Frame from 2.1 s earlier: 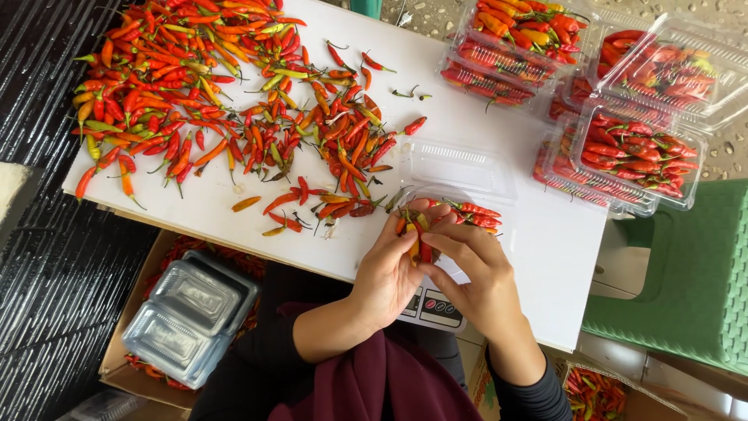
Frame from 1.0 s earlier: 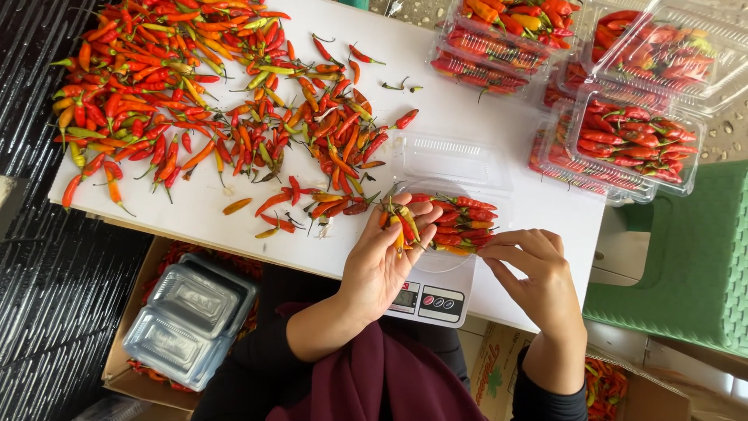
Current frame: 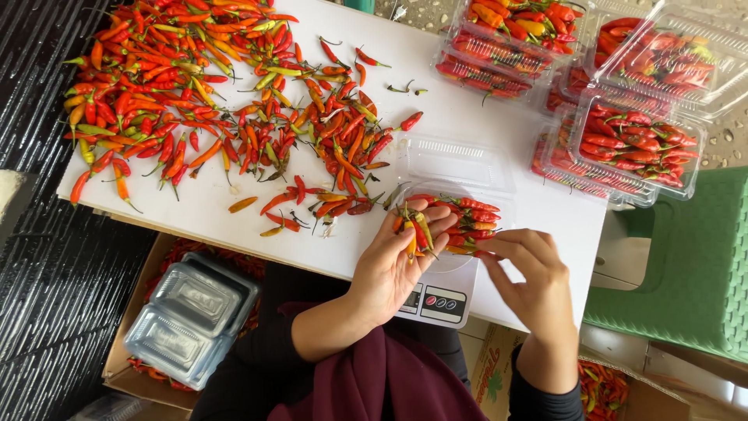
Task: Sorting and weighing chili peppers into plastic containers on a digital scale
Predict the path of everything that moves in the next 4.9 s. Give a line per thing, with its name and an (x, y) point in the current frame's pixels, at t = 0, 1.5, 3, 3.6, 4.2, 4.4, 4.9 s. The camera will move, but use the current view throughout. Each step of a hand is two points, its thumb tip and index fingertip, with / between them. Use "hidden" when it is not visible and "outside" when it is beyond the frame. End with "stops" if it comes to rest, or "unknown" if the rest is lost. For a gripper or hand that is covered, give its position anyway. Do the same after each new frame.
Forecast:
handful of chili peppers: (414, 228) (420, 234) (391, 214) (400, 219) (400, 228) (384, 219) (368, 213)
yellow-green chili pepper: hidden hidden (409, 206) (422, 212) (480, 213) (503, 206) (467, 208)
yellow chili pepper: hidden hidden hidden hidden (403, 242) (389, 229) (374, 223)
left hand: (411, 229)/(423, 203) (426, 235)/(437, 208) (390, 211)/(401, 186) (402, 215)/(417, 190) (409, 226)/(426, 203) (389, 215)/(400, 191) (372, 209)/(382, 184)
right hand: (482, 252)/(477, 244) (430, 233)/(437, 217) (474, 228)/(471, 228) (464, 231)/(464, 218) (479, 214)/(485, 202) (508, 208)/(512, 181) (477, 210)/(470, 195)

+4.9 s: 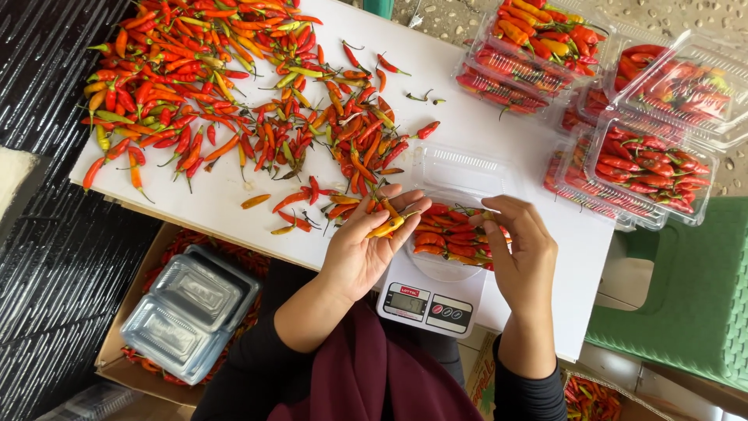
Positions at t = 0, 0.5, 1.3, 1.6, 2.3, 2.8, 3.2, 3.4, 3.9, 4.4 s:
handful of chili peppers: (382, 216) (382, 218) (397, 223) (406, 232) (380, 217) (380, 218) (384, 217) (396, 224) (402, 233) (379, 218)
yellow-green chili pepper: (482, 218) (457, 223) hidden hidden hidden hidden hidden hidden hidden hidden
yellow chili pepper: (387, 227) (386, 230) (403, 237) (411, 250) (447, 227) (438, 223) stops
orange chili pepper: hidden hidden hidden hidden (390, 216) (390, 217) (394, 218) (408, 225) (456, 230) (454, 239)
left hand: (387, 213)/(397, 189) (386, 216)/(395, 192) (406, 232)/(412, 195) (415, 236)/(425, 202) (387, 220)/(393, 193) (387, 219)/(393, 192) (395, 231)/(402, 194) (406, 234)/(419, 196) (413, 239)/(435, 205) (387, 221)/(404, 187)
right hand: (491, 221)/(485, 205) (453, 226)/(463, 217) (441, 234)/(440, 219) (426, 239)/(419, 235) (466, 229)/(465, 226) (453, 230)/(453, 222) (451, 226)/(446, 220) (437, 238)/(439, 222) (456, 237)/(465, 208) (458, 245)/(466, 235)

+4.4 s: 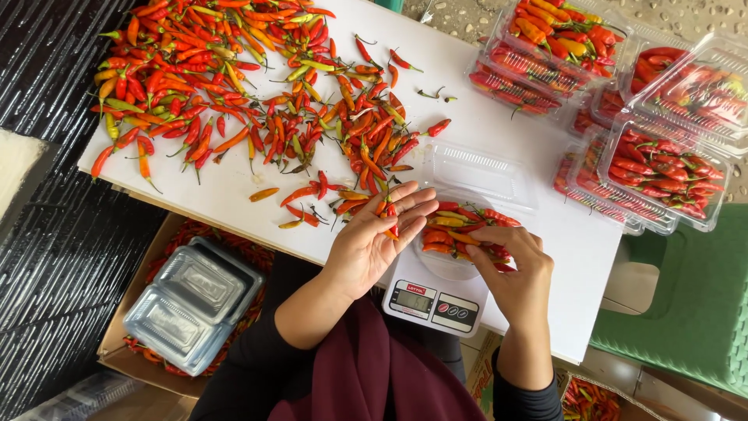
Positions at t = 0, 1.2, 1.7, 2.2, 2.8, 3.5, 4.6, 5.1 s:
handful of chili peppers: (389, 215) (395, 217) (395, 219) (397, 221) (414, 234) (440, 258) (416, 226) (414, 225)
slim orange chili pepper: hidden hidden (389, 212) (391, 215) (409, 227) (443, 248) (521, 254) (499, 260)
left hand: (398, 218)/(416, 185) (403, 222)/(422, 191) (404, 238)/(419, 188) (405, 242)/(422, 190) (420, 253)/(445, 202) (443, 271)/(469, 231) (421, 243)/(433, 196) (417, 240)/(430, 195)
right hand: (468, 244)/(476, 235) (455, 257)/(460, 252) (452, 253)/(452, 251) (442, 245)/(445, 238) (442, 247)/(442, 224) (446, 253)/(440, 236) (534, 254)/(541, 251) (502, 265)/(502, 264)

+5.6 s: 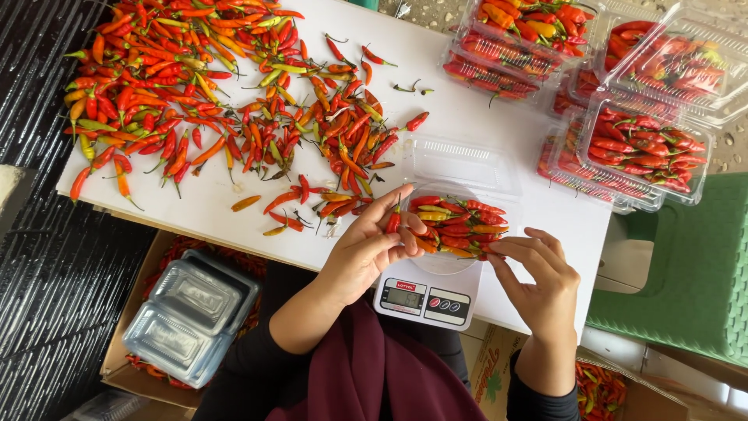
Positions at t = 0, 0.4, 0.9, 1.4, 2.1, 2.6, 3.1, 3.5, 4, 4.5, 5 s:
handful of chili peppers: (394, 221) (394, 223) (393, 223) (394, 224) (409, 232) (446, 251) (495, 234) hidden hidden hidden hidden
left hand: (399, 237)/(409, 189) (398, 238)/(410, 190) (398, 239)/(411, 189) (398, 241)/(410, 191) (409, 253)/(426, 198) (434, 261)/(451, 210) (414, 238)/(429, 220) (425, 241)/(438, 230) (422, 237)/(441, 215) (430, 250)/(450, 234) (440, 256)/(455, 242)
right hand: (491, 254)/(494, 247) (484, 250)/(487, 244) (491, 249)/(491, 242) (489, 229)/(490, 226) (487, 228)/(481, 217) (449, 259)/(452, 239) (510, 239)/(511, 226) (486, 242)/(481, 230) (464, 239)/(461, 225) (490, 245)/(487, 238) (487, 254)/(485, 251)

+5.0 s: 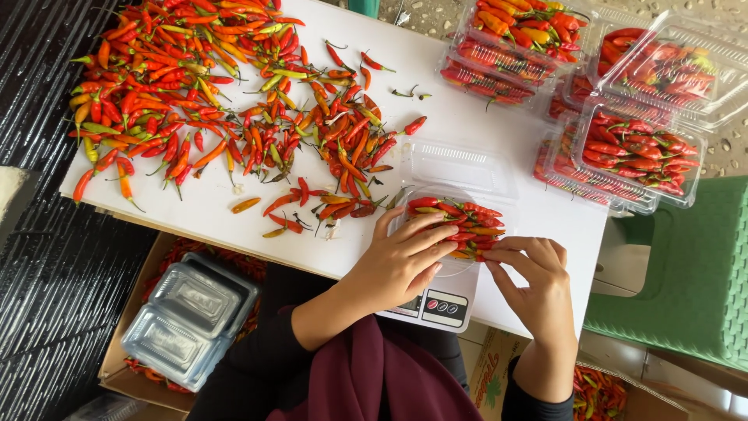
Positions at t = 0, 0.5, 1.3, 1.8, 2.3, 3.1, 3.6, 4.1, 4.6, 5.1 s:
red-orange chili pepper: hidden hidden hidden hidden hidden hidden hidden hidden (221, 165) (281, 189)
small orange chili pepper: hidden hidden hidden hidden hidden hidden hidden hidden (232, 148) (303, 175)
left hand: (442, 261)/(457, 247) (438, 261)/(458, 238) (262, 202)/(264, 184) (200, 173)/(196, 154) (201, 174)/(201, 159) (203, 176)/(203, 163) (201, 176)/(202, 163) (203, 176)/(204, 163) (222, 176)/(209, 156) (277, 201)/(268, 190)
right hand: (488, 259)/(487, 256) (482, 256)/(484, 248) (355, 208)/(345, 202) (293, 146)/(255, 120) (274, 131)/(235, 115) (260, 144)/(260, 129) (260, 149)/(253, 130) (261, 131)/(269, 116) (228, 160)/(232, 153) (302, 183)/(306, 167)

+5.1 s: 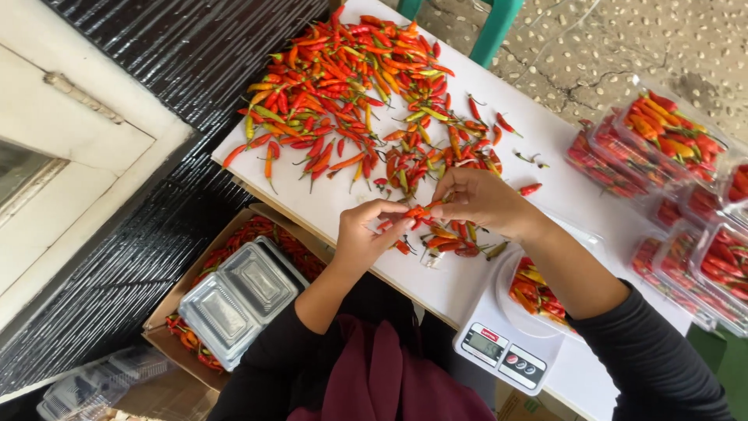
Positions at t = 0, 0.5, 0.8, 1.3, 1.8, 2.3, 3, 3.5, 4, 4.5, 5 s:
red-orange chili pepper: (415, 213) (483, 243) (498, 254) (503, 254) (501, 252) (506, 260) (579, 316) hidden hidden hidden hidden
small orange chili pepper: (434, 206) (508, 225) (519, 249) (529, 255) (521, 265) (592, 298) (597, 323) hidden hidden hidden hidden
left hand: (413, 223)/(408, 211) (480, 250)/(480, 238) (493, 258)/(495, 249) (498, 258)/(502, 251) (493, 256)/(495, 249) (501, 265)/(496, 261) (562, 313)/(576, 312) (557, 313)/(564, 319) (557, 316)/(564, 321) (557, 334)/(556, 322) (540, 335)/(555, 317)
right hand: (434, 213)/(436, 199) (516, 232)/(521, 214) (523, 258)/(528, 243) (530, 265)/(538, 253) (522, 271)/(528, 264) (599, 307)/(601, 295) (596, 324)/(596, 312) (605, 342)/(606, 310) (597, 329)/(605, 308) (587, 297)/(598, 276) (601, 300)/(605, 286)

